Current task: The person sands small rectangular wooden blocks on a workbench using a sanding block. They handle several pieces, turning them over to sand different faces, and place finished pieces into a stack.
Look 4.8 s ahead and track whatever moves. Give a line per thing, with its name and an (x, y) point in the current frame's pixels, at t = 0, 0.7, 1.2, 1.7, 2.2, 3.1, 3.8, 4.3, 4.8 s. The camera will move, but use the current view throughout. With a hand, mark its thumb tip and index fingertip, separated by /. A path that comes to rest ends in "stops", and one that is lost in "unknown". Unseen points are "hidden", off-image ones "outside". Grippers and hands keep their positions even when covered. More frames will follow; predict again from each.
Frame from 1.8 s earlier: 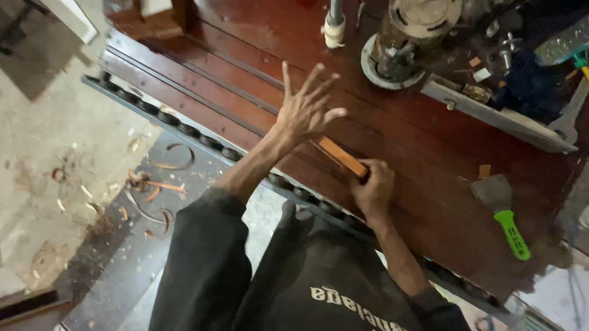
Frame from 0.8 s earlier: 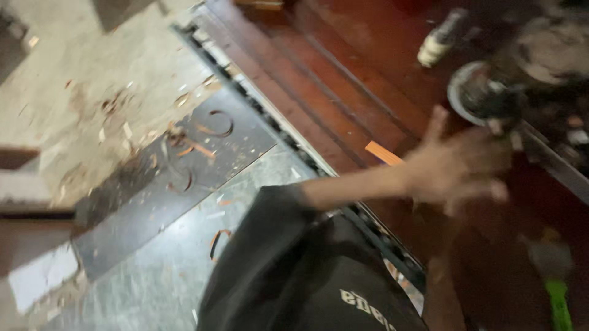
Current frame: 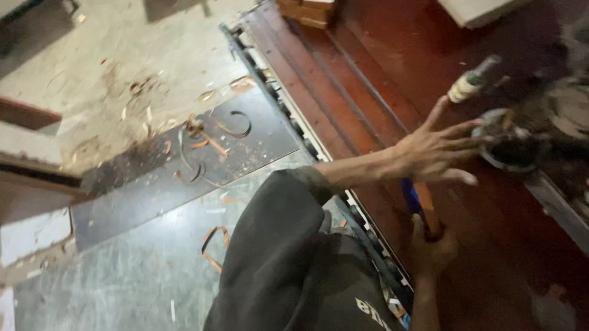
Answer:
blue-faced wooden block with orange edges: (421, 204) (398, 182) (445, 207) (440, 257) (400, 298) (442, 243) (455, 228) (411, 209) (397, 198)
left hand: (469, 188)/(482, 153) (472, 244)/(507, 202) (506, 204)/(513, 169) (464, 248)/(498, 234) (398, 254)/(392, 255) (518, 256)/(571, 198) outside (468, 201)/(485, 190) (485, 273)/(519, 241)
right hand: (412, 214)/(429, 219) (410, 217)/(426, 215) (456, 213)/(460, 203) (432, 271)/(456, 250) (401, 314)/(412, 284) (438, 232)/(445, 224) (446, 231)/(460, 229) (421, 224)/(432, 217) (392, 225)/(426, 214)

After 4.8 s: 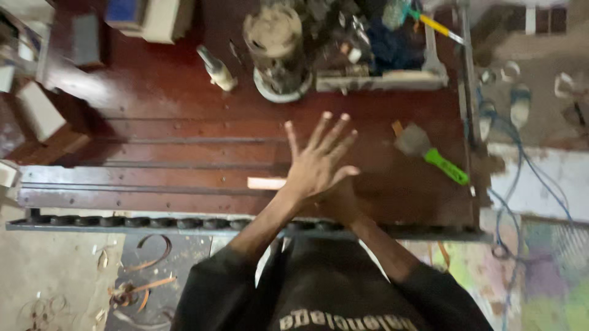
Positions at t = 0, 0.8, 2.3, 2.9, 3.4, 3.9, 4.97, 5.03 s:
blue-faced wooden block with orange edges: (278, 184) (345, 250) (330, 179) (265, 224) (189, 252) (75, 125) (22, 123) (22, 123)
left hand: (357, 171)/(352, 129) (315, 237)/(313, 228) (264, 143)/(270, 115) (248, 219)/(245, 196) (184, 267)/(186, 228) (132, 198)/(103, 204) (75, 227)/(65, 233) (85, 229)/(69, 234)
right hand: (296, 203)/(305, 170) (362, 246)/(353, 225) (328, 159)/(327, 135) (263, 196)/(257, 170) (217, 248)/(215, 211) (80, 130)/(82, 114) (176, 128)/(177, 113) (200, 131)/(195, 114)

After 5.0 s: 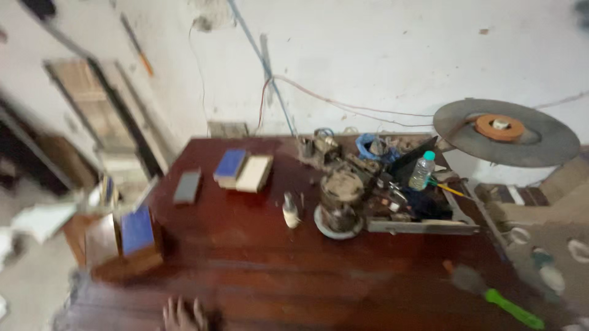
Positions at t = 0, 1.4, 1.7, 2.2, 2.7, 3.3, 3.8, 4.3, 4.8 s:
blue-faced wooden block: (230, 164) (230, 164) (230, 164) (272, 191) (316, 200) (368, 235) (413, 252) (412, 248) (350, 215)
thin brown edge-banding strip: hidden hidden hidden (382, 212) (382, 212) (382, 212) (382, 212) (388, 252) (386, 265)
left hand: (205, 295)/(189, 293) (285, 264)/(286, 260) (303, 191)/(287, 183) (279, 208)/(265, 194) (301, 269)/(308, 264) (362, 273)/(360, 258) (377, 244)/(373, 233) (375, 237)/(378, 230) (336, 226)/(338, 219)
right hand: (365, 254)/(352, 240) outside outside (373, 291)/(373, 278) (340, 259)/(343, 243) (371, 281)/(379, 254) (399, 293)/(410, 272) (392, 287)/(407, 271) (332, 250)/(337, 239)

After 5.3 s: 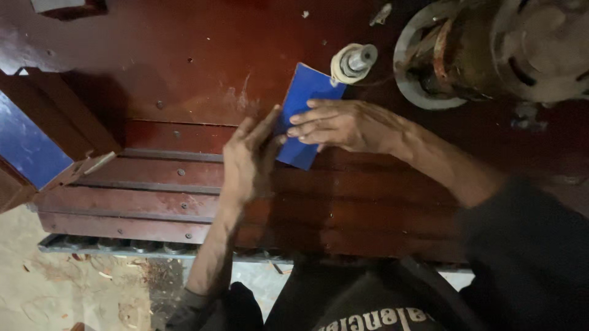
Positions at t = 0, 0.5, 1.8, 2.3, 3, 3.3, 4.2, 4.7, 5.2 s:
blue-faced wooden block: (309, 117) (360, 108) (353, 122) outside outside (402, 278) (436, 277) outside outside
thin brown edge-banding strip: (361, 85) (374, 87) hidden hidden hidden hidden hidden hidden hidden
left hand: (285, 134)/(278, 102) (316, 141)/(301, 115) (303, 112)/(302, 47) (357, 204)/(334, 203) (415, 259)/(434, 237) (539, 248)/(529, 182) (408, 232)/(385, 196) outside outside
right hand: (320, 146)/(309, 140) (349, 171)/(326, 143) (494, 216)/(486, 192) (396, 223)/(409, 187) (407, 232)/(404, 194) (409, 221)/(395, 191) (395, 206)/(405, 183) outside/(486, 310) outside

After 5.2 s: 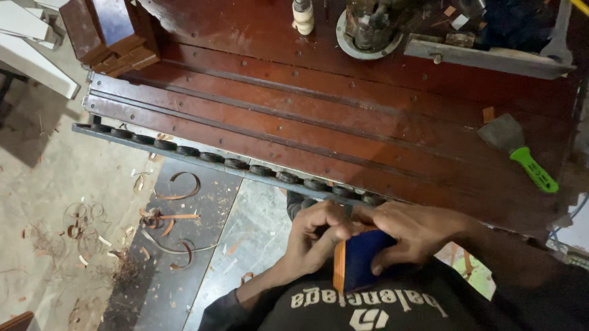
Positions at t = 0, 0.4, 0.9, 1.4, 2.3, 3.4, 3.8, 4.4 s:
blue-faced wooden block: (368, 257) (353, 196) (399, 150) (381, 159) (376, 141) (363, 139) (359, 138) (354, 145)
left hand: (347, 242)/(349, 235) (344, 184)/(336, 173) (362, 166)/(361, 143) (359, 164)/(362, 149) (377, 154)/(369, 125) (372, 168)/(376, 158) (347, 141)/(341, 117) (382, 110)/(357, 57)
right hand: (378, 275)/(351, 229) (365, 196)/(366, 179) (338, 152)/(346, 93) (416, 102)/(396, 76) (388, 148)/(387, 122) (308, 151)/(313, 86) (364, 154)/(384, 119) (353, 152)/(370, 141)

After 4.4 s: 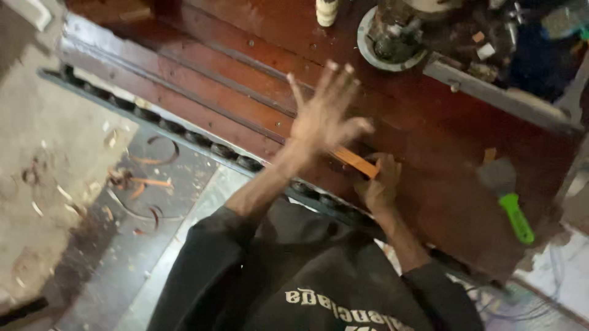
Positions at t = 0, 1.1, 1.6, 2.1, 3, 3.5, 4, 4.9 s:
blue-faced wooden block: (350, 159) (319, 136) (313, 144) (308, 151) (349, 151) (318, 143) (288, 135) (327, 132)
left hand: (388, 136)/(374, 74) (413, 161)/(398, 102) (403, 145)/(387, 98) (332, 107)/(318, 74) (377, 121)/(384, 91) (427, 179)/(450, 50) (377, 150)/(374, 101) (417, 165)/(414, 117)
right hand: (347, 166)/(366, 159) (345, 122)/(361, 110) (329, 156)/(336, 139) (335, 158)/(333, 147) (335, 150)/(347, 136) (315, 159)/(326, 145) (319, 157)/(326, 143) (327, 148)/(335, 134)

